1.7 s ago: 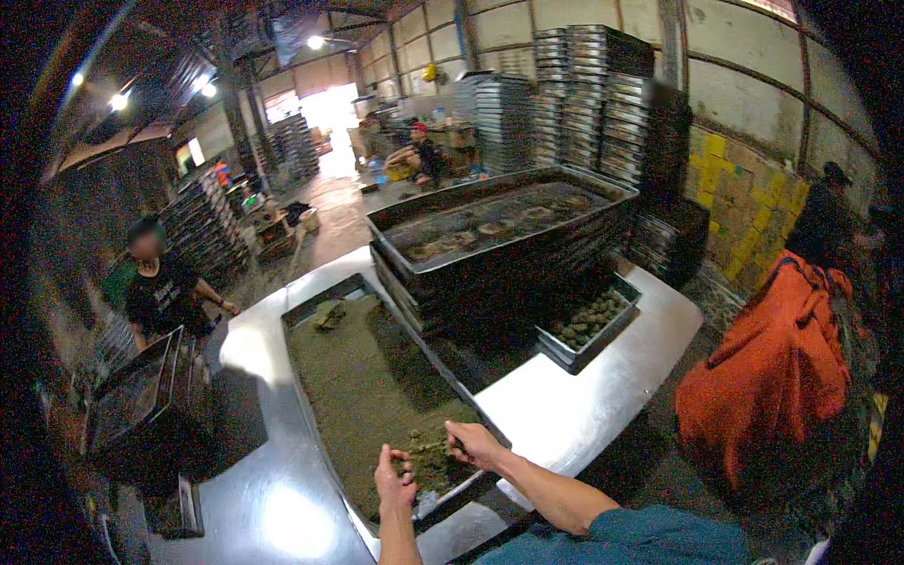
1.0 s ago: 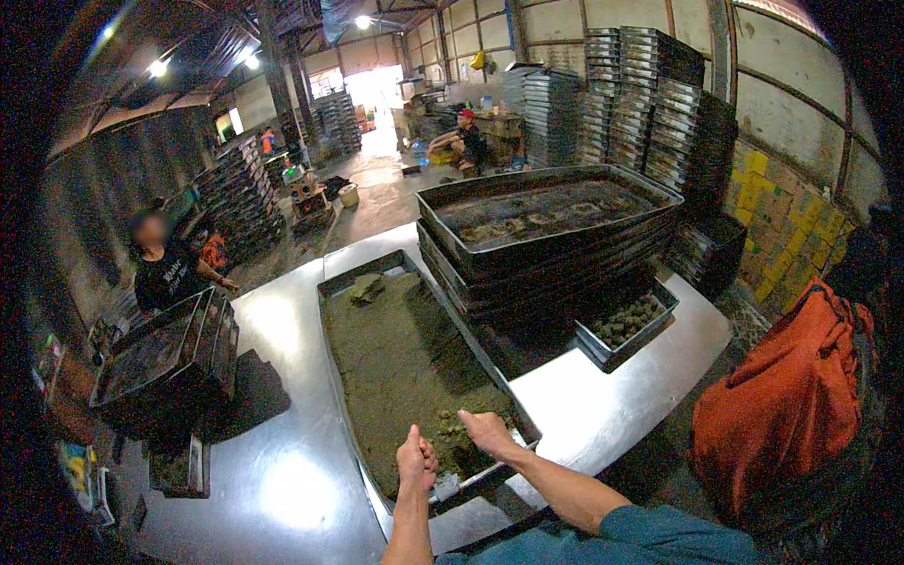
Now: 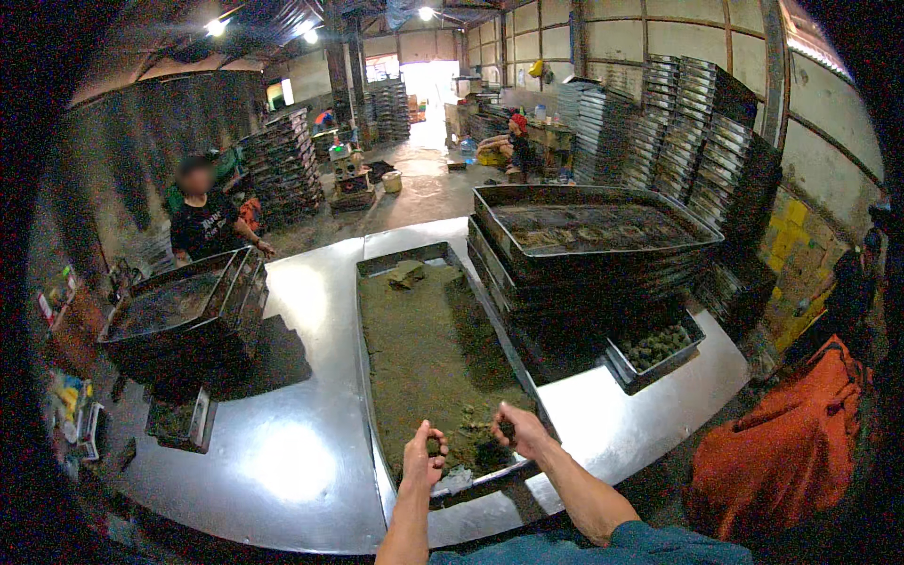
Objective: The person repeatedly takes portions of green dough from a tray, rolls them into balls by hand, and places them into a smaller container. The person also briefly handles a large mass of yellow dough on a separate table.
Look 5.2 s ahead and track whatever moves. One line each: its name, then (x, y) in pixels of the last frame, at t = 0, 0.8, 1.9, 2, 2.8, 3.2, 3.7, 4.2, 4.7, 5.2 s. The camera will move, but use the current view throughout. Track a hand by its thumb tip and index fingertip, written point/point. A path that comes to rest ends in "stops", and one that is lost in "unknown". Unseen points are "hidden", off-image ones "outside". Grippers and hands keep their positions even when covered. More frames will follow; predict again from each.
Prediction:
left hand: (425, 423)/(435, 437) (442, 423)/(454, 435) (572, 325)/(567, 325) (484, 357)/(487, 354) (392, 475)/(401, 471) (399, 481)/(408, 476) (426, 469)/(437, 469) (465, 411)/(478, 429) (465, 416)/(465, 431) (457, 409)/(468, 419)
right hand: (499, 410)/(497, 420) (491, 423)/(496, 424) (641, 360)/(640, 354) (556, 418)/(553, 409) (524, 458)/(516, 450) (496, 466)/(495, 464) (524, 439)/(514, 436) (480, 444)/(472, 421) (500, 435)/(511, 426) (492, 437)/(497, 429)

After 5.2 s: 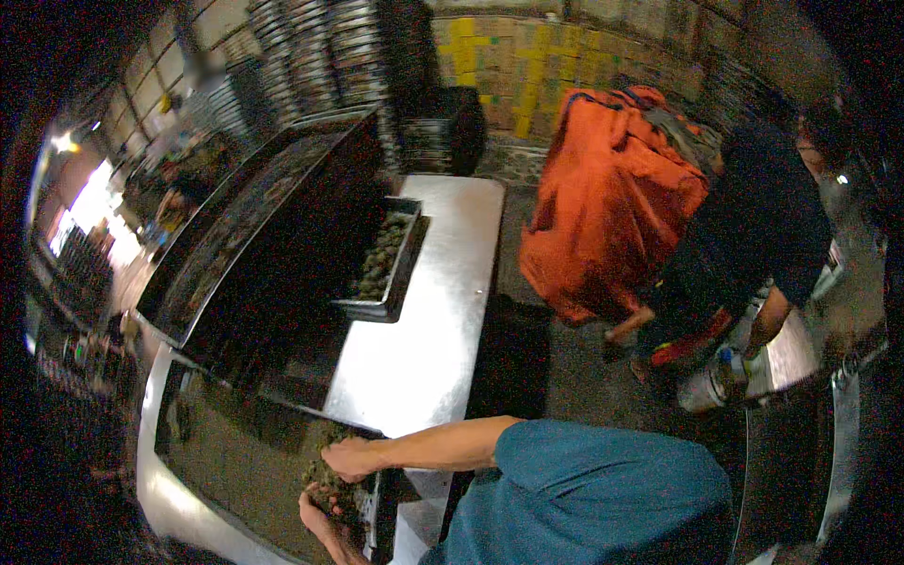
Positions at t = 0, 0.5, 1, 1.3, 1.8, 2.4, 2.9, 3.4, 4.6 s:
left hand: (300, 487)/(316, 482) (308, 444)/(324, 452) (312, 457)/(328, 467) (321, 466)/(333, 463) (306, 466)/(313, 464) (314, 471)/(324, 471) (297, 469)/(314, 470) (303, 475)/(312, 470) (294, 465)/(310, 461)
right hand: (345, 474)/(341, 464) (331, 465)/(336, 457) (346, 453)/(356, 450) (339, 460)/(351, 455) (333, 468)/(344, 458) (337, 467)/(337, 455) (319, 486)/(316, 479) (329, 459)/(341, 456) (319, 478)/(316, 476)

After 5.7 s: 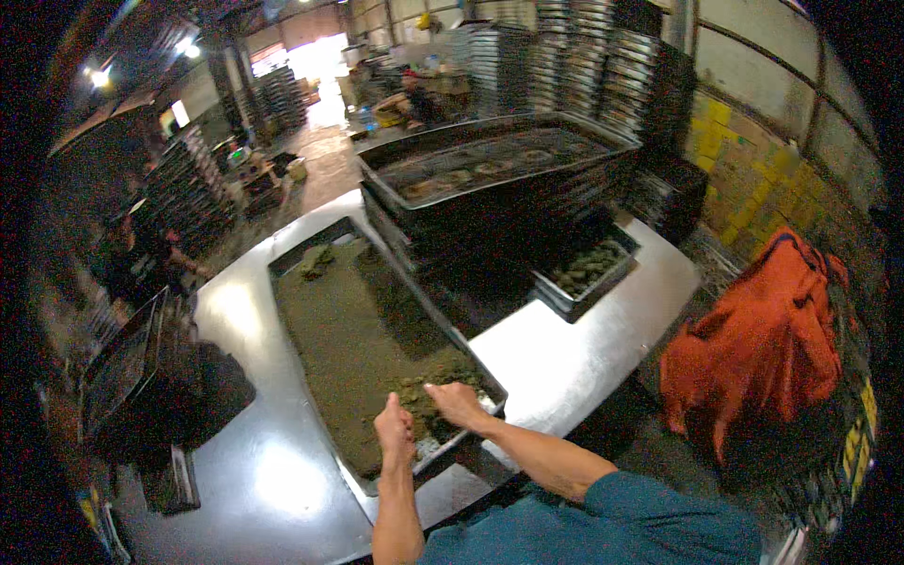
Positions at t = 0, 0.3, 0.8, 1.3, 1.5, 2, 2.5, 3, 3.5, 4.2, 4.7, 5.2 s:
green dough ball: hidden (405, 415) (402, 413) (393, 426) (384, 427) (405, 418) (410, 422) (431, 402) hidden hidden hidden hidden
green dough ball: hidden (445, 398) (441, 410) (440, 403) (440, 400) (418, 416) (416, 406) (498, 377) hidden hidden hidden hidden
left hand: (389, 394)/(401, 414) (394, 396)/(409, 400) (386, 398)/(404, 401) (372, 403)/(391, 409) (366, 412)/(385, 416) (386, 409)/(403, 404) (387, 400)/(403, 406) (425, 378)/(437, 385) (511, 298)/(504, 288) (375, 462)/(384, 456) (412, 456)/(417, 450) (403, 396)/(428, 396)
right hand: (426, 390)/(436, 397) (440, 387)/(440, 384) (435, 390)/(438, 396) (420, 384)/(433, 399) (430, 385)/(432, 394) (416, 422)/(408, 403) (412, 391)/(416, 400) (496, 362)/(492, 364) (577, 291)/(575, 285) (471, 377)/(474, 375) (495, 394)/(497, 388) (438, 402)/(424, 388)

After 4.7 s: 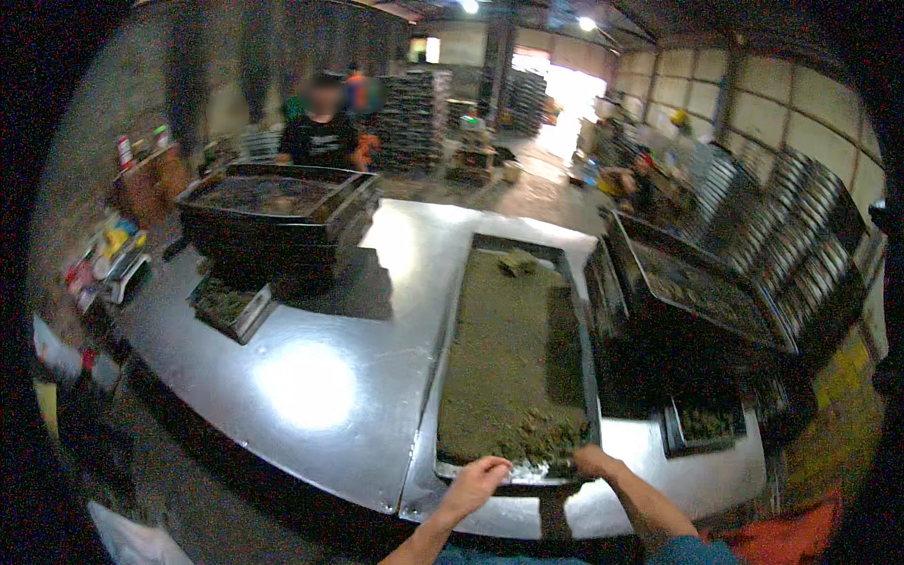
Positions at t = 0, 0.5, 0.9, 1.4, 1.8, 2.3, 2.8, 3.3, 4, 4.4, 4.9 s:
green dough ball: hidden (533, 435) (531, 432) (529, 429) (527, 426) (519, 427) (511, 429) (513, 428) (517, 427) (516, 419) (523, 434)
green dough ball: hidden (549, 434) (546, 434) (543, 433) (546, 435) (551, 438) (556, 441) (562, 437) (570, 431) hidden hidden
left hand: (504, 469)/(508, 467) (527, 420)/(541, 434) (526, 394)/(528, 411) (509, 404)/(513, 428) (520, 405)/(529, 408) (522, 403)/(516, 420) (509, 408)/(512, 423) (529, 403)/(533, 417) (516, 407)/(520, 417) (522, 400)/(521, 413) (532, 417)/(530, 422)
right hand: (577, 469)/(580, 467) (552, 445)/(551, 427) (534, 428)/(532, 419) (541, 421)/(542, 428) (537, 425)/(535, 413) (555, 421)/(562, 431) (553, 431)/(558, 435) (538, 433)/(537, 424) (570, 417)/(571, 414) (543, 420)/(543, 420) (548, 426)/(550, 431)

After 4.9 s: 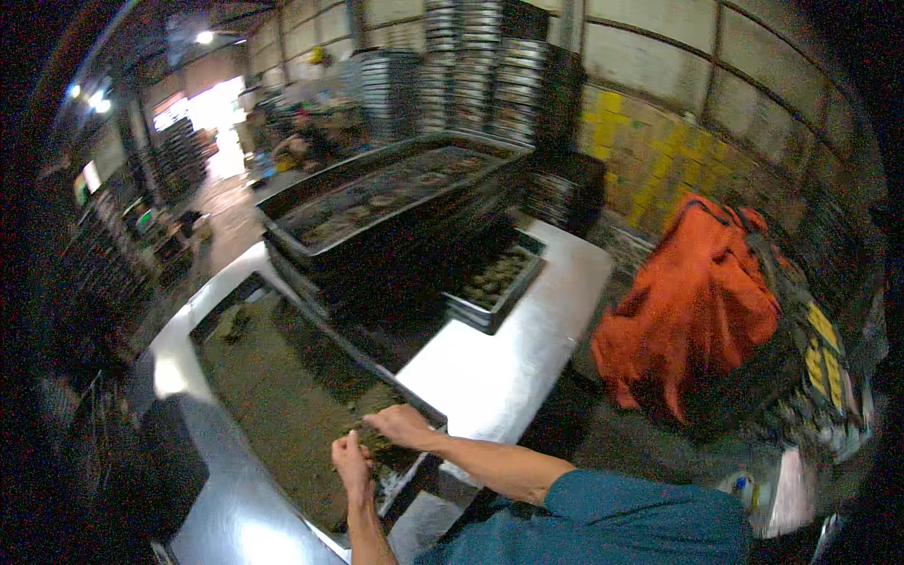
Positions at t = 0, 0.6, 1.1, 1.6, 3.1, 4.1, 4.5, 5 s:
green dough ball: hidden hidden hidden (394, 419) (391, 424) (493, 281) hidden hidden
left hand: (351, 436)/(355, 440) (360, 441)/(367, 441) (351, 442)/(370, 453) (329, 450)/(346, 451) (331, 440)/(350, 448) (460, 279)/(462, 295) (358, 382)/(336, 392) (329, 526)/(320, 520)
right hand: (370, 427)/(378, 425) (376, 441)/(372, 439) (369, 407)/(381, 422) (377, 405)/(382, 414) (379, 417)/(391, 425) (492, 277)/(490, 271) (424, 383)/(411, 372) (405, 428)/(388, 413)

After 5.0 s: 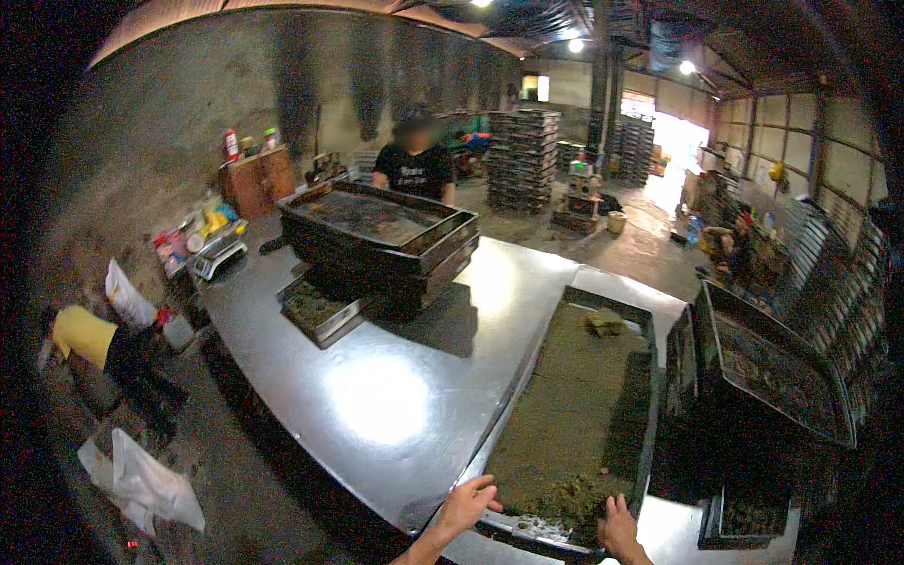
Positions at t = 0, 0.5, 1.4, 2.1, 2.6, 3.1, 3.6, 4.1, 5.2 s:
left hand: (494, 492)/(491, 479) outside/(411, 554) unknown
right hand: (604, 521)/(613, 501) (496, 522)/(490, 510) outside unknown

